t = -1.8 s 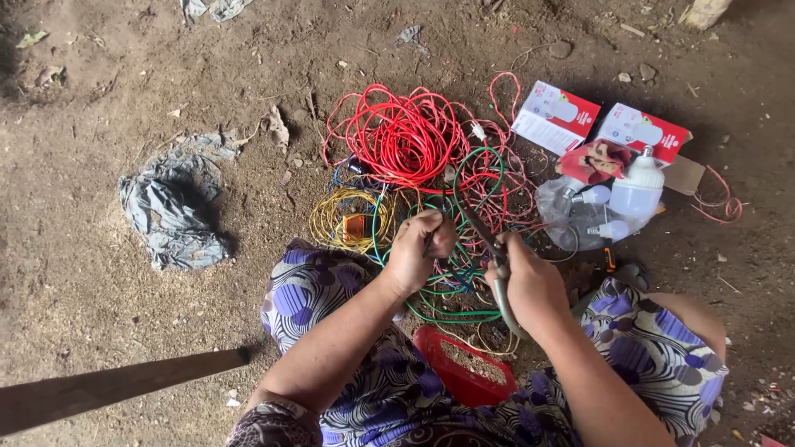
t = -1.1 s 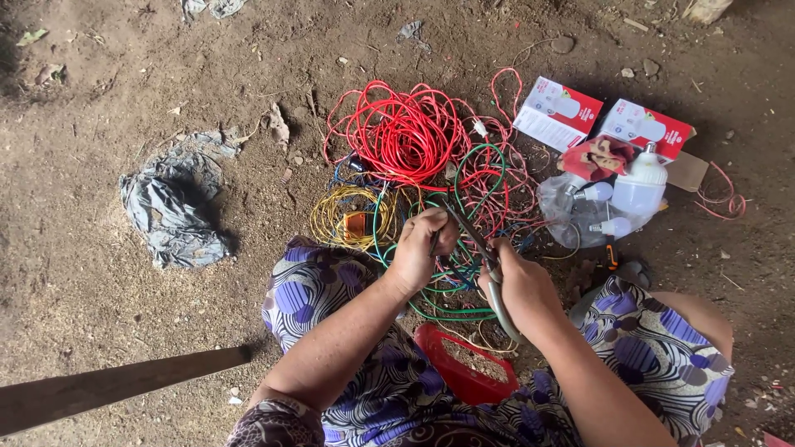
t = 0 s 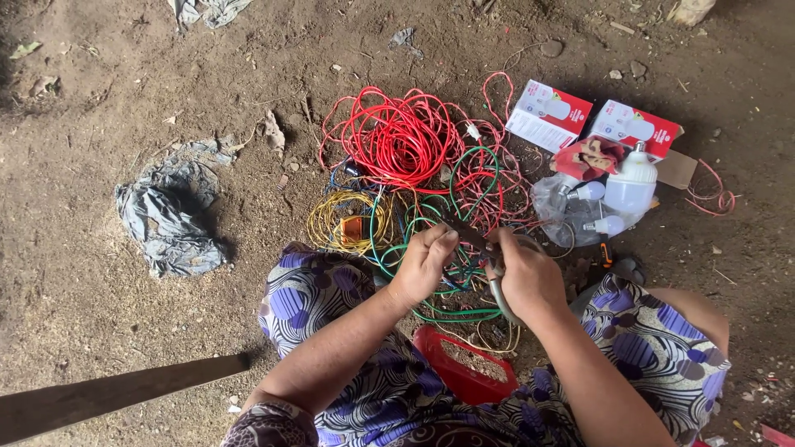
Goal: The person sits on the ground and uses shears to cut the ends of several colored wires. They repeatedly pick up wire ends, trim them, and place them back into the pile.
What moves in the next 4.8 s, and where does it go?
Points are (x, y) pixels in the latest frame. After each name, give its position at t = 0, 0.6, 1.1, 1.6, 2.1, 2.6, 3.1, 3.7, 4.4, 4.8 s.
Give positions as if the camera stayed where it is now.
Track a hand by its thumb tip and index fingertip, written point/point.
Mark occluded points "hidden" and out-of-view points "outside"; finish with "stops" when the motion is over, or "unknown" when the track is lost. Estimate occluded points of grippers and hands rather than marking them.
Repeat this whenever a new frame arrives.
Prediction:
metal shears with gray handles: (487, 252) (513, 237) (499, 256) (482, 258) (475, 252) (474, 235) (488, 231) (488, 226) (469, 232) (476, 229)
black wire: (446, 246) (455, 240) (438, 227) (432, 244) (427, 228) (424, 218) (432, 223) (416, 191) (442, 222) (448, 219)
left hand: (451, 233)/(454, 254) (444, 245)/(428, 263) (441, 209)/(448, 215) (432, 205)/(441, 199) (426, 207)/(432, 200) (426, 213)/(430, 224) (429, 212)/(424, 229) (406, 193)/(417, 201) (474, 223)/(459, 213) (478, 223)/(467, 216)
right hand: (492, 259)/(493, 244) (523, 238)/(525, 217) (498, 278)/(500, 245) (471, 272)/(487, 226) (458, 274)/(485, 217) (474, 257)/(496, 204) (483, 243)/(508, 199) (485, 246)/(498, 211) (464, 270)/(488, 220) (465, 272)/(490, 215)

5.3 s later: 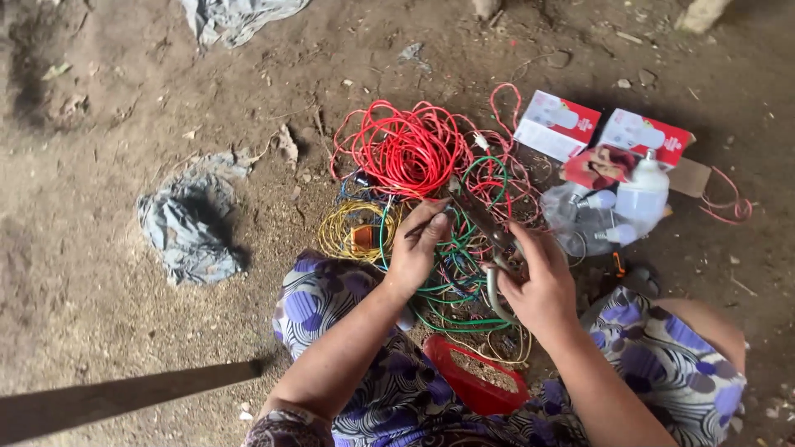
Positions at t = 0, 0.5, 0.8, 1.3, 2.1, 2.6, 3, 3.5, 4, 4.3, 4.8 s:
metal shears with gray handles: (499, 243) (482, 249) (480, 247) (483, 258) (504, 249) (487, 245) (480, 251) (485, 252) stops
left hand: (444, 215)/(452, 206) (433, 214)/(443, 214) (427, 215)/(437, 221) (430, 216)/(437, 214) (434, 217)/(443, 212) (451, 221)/(446, 206) (451, 220)/(441, 207) (458, 223)/(451, 221) (457, 225)/(454, 228) (461, 230)/(458, 221) (459, 231)/(456, 229)
right hand: (499, 267)/(513, 223) (483, 274)/(492, 229) (474, 267)/(486, 228) (476, 273)/(485, 239) (474, 293)/(510, 222) (463, 285)/(486, 218) (461, 288)/(482, 223) (469, 284)/(486, 223) (470, 288)/(484, 226) (471, 286)/(485, 225) (482, 285)/(484, 225)

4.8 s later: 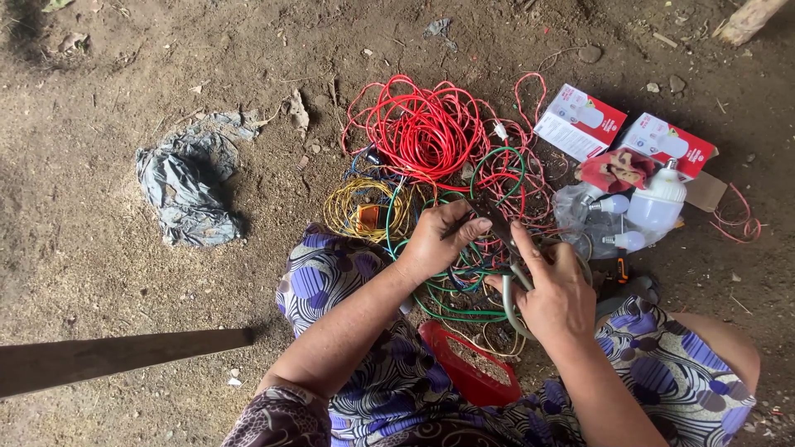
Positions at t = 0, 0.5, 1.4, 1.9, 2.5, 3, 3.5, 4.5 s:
metal shears with gray handles: (512, 250) (516, 252) (552, 248) (527, 244) (514, 251) (526, 249) (539, 245) (512, 248)
black wire: (458, 223) (456, 227) (454, 221) (451, 220) (460, 240) (445, 228) (436, 218) (447, 230)
left hand: (486, 222)/(482, 219) (488, 224)/(474, 233) (486, 219)/(482, 230) (471, 208)/(477, 223) (481, 228)/(487, 235) (467, 224)/(470, 236) (465, 221)/(457, 244) (467, 215)/(467, 228)
right hand: (503, 279)/(515, 218) (501, 282)/(516, 219) (524, 279)/(545, 223) (507, 284)/(533, 216) (498, 280)/(517, 223) (518, 276)/(534, 218) (519, 263)/(546, 218) (495, 270)/(524, 216)

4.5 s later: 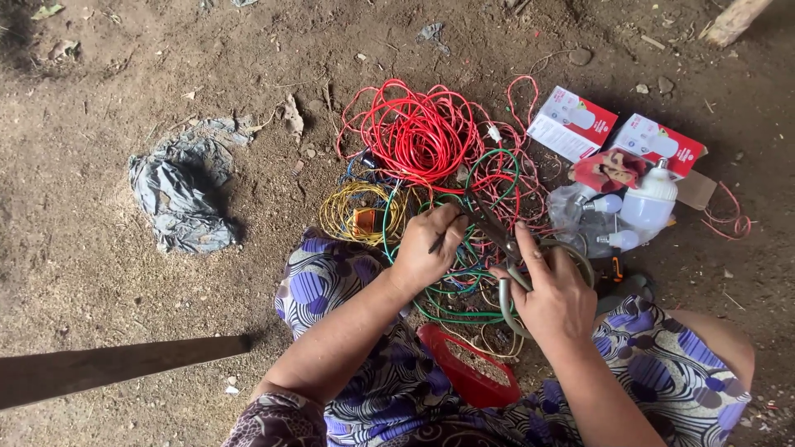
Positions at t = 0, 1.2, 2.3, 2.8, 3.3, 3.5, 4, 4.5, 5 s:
metal shears with gray handles: (509, 250) (512, 251) (511, 253) (517, 256) (522, 252) (525, 255) (582, 243) (513, 249) (507, 250)
black wire: (445, 233) (440, 233) (446, 236) (453, 240) (440, 238) (440, 238) (422, 229) (432, 221) (445, 233)
left hand: (464, 218)/(464, 230) (461, 214)/(460, 239) (463, 221)/(463, 236) (472, 233)/(472, 244) (464, 236)/(462, 254) (461, 243)/(454, 261) (446, 238)/(454, 258) (461, 216)/(461, 239) (472, 224)/(473, 249)
right hand: (492, 272)/(520, 218) (517, 275)/(519, 227) (518, 275)/(518, 224) (522, 275)/(523, 226) (539, 251)/(526, 222) (541, 249)/(524, 224) (568, 250)/(594, 212) (487, 292)/(524, 230) (498, 271)/(523, 215)

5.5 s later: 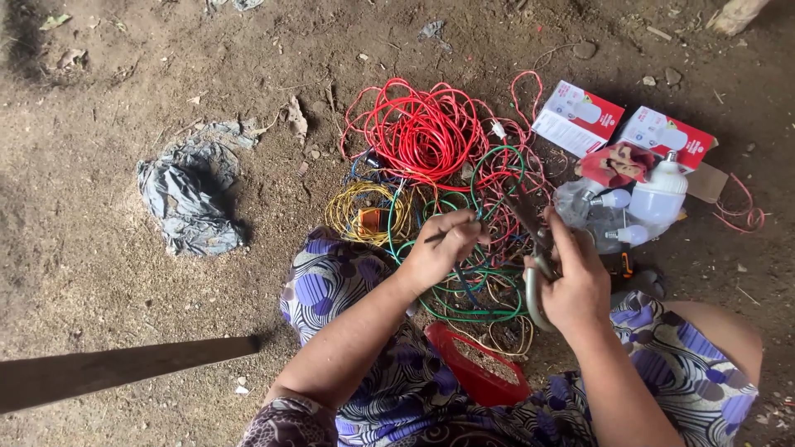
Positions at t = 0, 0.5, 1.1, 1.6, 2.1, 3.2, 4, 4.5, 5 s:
metal shears with gray handles: (542, 241) (517, 249) (522, 255) (547, 240) (536, 256) (627, 231) (602, 238) (566, 230) (568, 232)
black wire: (451, 232) (447, 233) (445, 229) (460, 241) (447, 225) (443, 225) (464, 236) (496, 253) (495, 251)
left hand: (478, 224)/(475, 253) (475, 228)/(479, 249) (471, 223)/(476, 247) (491, 241)/(501, 261) (471, 226)/(479, 225) (462, 233)/(472, 241) (484, 233)/(484, 245) (520, 253)/(514, 269) (514, 254)/(514, 273)
right hand: (529, 256)/(552, 207) (522, 267)/(528, 213) (523, 272)/(529, 222) (534, 260)/(553, 208) (521, 281)/(529, 247) (597, 244)/(629, 204) (566, 252)/(574, 225) (526, 252)/(538, 221) (529, 253)/(539, 218)

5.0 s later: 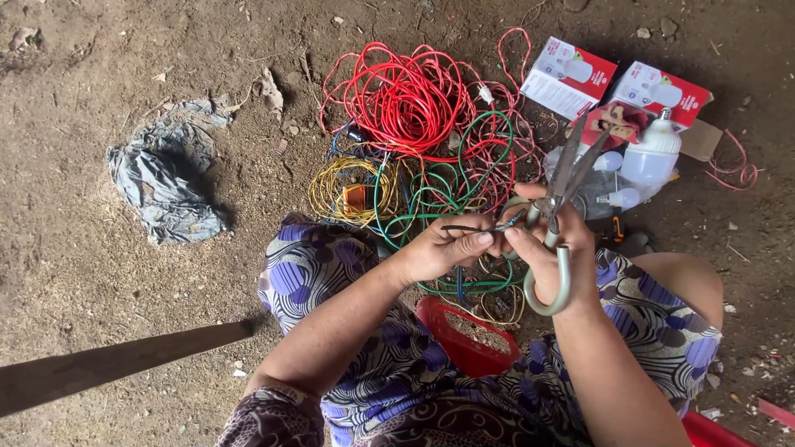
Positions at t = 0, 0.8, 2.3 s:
metal shears with gray handles: (551, 206) (552, 203) (572, 206)
black wire: (475, 230) (487, 240) (493, 238)
left hand: (493, 233)/(494, 254) (497, 242)/(493, 239) (472, 227)/(488, 232)
right hand: (511, 230)/(521, 192) (514, 233)/(523, 194) (530, 231)/(544, 191)

